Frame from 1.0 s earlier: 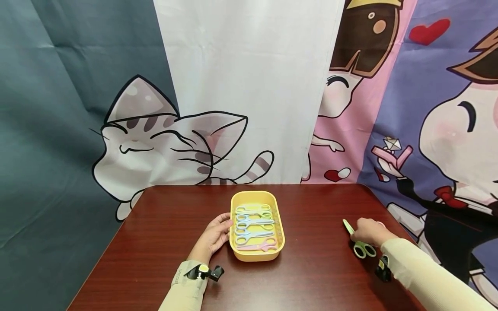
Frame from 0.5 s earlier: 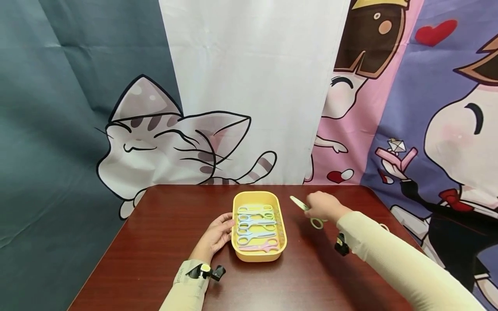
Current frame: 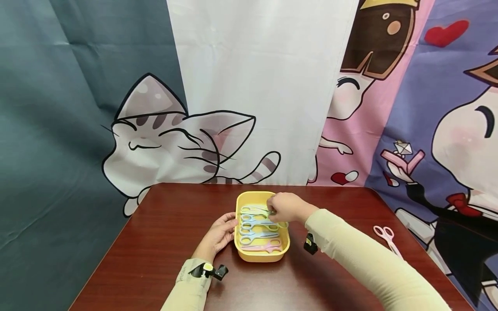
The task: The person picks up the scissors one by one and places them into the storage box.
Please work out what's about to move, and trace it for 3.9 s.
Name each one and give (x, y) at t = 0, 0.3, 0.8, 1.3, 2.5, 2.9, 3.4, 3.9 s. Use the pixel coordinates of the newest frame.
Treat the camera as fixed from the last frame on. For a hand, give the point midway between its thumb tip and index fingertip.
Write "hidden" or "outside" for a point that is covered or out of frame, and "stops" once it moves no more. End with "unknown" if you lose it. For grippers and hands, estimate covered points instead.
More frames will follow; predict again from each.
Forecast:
green scissors: (272, 217) (265, 226) (263, 233) stops
pink scissors: (390, 240) (390, 240) (390, 240) (390, 240) (391, 242) (391, 242) (346, 217) hidden
right hand: (272, 216) (264, 228) (265, 236) (264, 235) (392, 240) (395, 248) (348, 224) unknown

